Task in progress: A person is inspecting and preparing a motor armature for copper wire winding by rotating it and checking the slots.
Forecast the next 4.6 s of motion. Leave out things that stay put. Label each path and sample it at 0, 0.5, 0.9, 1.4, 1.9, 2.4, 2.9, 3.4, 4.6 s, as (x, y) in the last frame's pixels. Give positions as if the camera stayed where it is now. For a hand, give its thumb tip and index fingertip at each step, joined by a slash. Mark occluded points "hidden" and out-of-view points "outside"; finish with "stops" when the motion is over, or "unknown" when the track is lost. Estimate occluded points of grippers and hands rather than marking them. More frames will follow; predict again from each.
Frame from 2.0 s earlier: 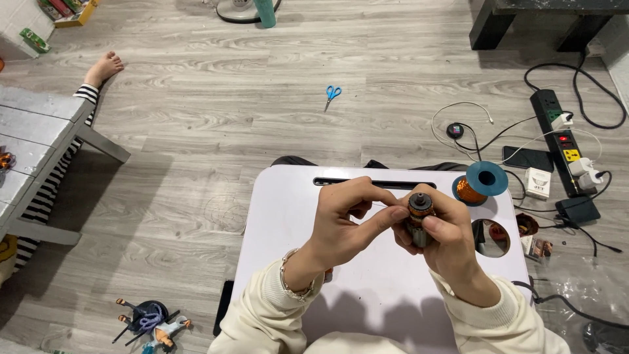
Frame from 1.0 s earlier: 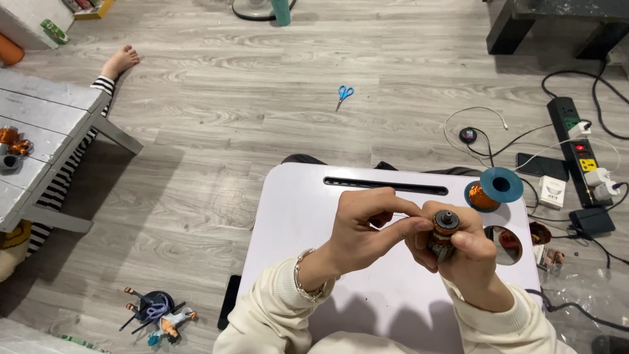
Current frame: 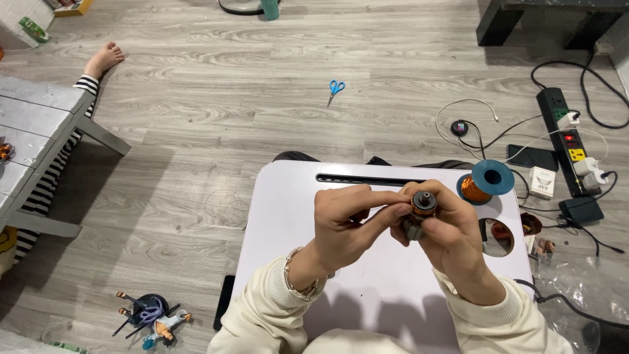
copper-wound motor armature: (421, 210) (432, 215) (432, 218) (421, 205) (430, 212) (434, 217) (417, 204) (427, 215) (433, 202)
left hand: (403, 209)/(405, 199) (415, 216)/(419, 211) (415, 217)/(417, 212) (407, 205)/(409, 201) (412, 212)/(414, 208) (418, 218)/(420, 215) (404, 204)/(400, 200) (408, 207)/(409, 207) (425, 202)/(422, 201)
right hand: (429, 223)/(404, 201) (426, 228)/(408, 222) (418, 237)/(419, 207) (430, 214)/(409, 199) (439, 225)/(410, 215) (425, 235)/(407, 224) (420, 211)/(410, 190) (432, 222)/(414, 208) (430, 211)/(410, 213)

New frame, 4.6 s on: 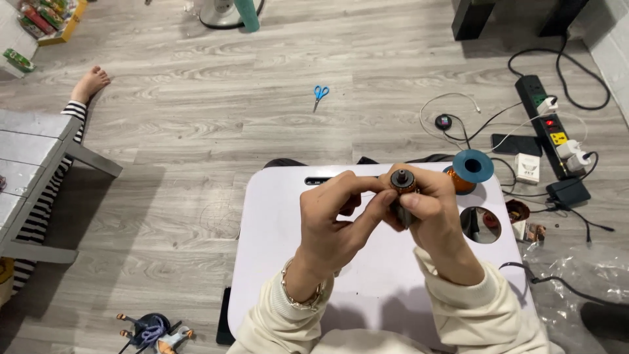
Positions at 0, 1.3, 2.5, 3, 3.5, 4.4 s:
copper-wound motor armature: (403, 190) (409, 203) (396, 194) (409, 203) (412, 207) (409, 208)
left hand: (393, 190)/(390, 188) (397, 205)/(396, 205) (385, 195)/(383, 196) (385, 197)/(384, 199) (388, 205)/(386, 205) (387, 205)/(383, 205)
right hand: (402, 198)/(386, 203) (411, 212)/(391, 198) (400, 204)/(382, 186) (418, 216)/(394, 198) (420, 223)/(397, 205) (398, 222)/(409, 190)

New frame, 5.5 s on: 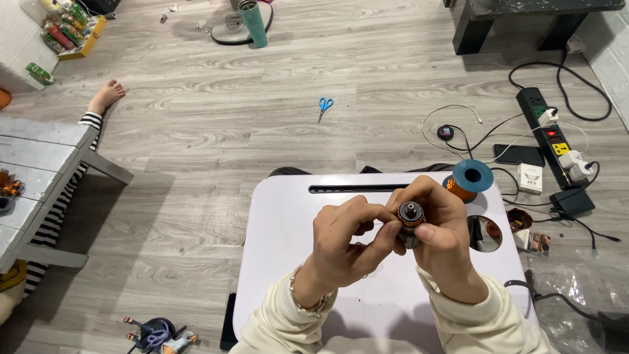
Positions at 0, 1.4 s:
copper-wound motor armature: (410, 218) (398, 207)
left hand: (398, 217)/(397, 219) (389, 213)/(379, 211)
right hand: (416, 229)/(397, 209) (407, 215)/(392, 189)

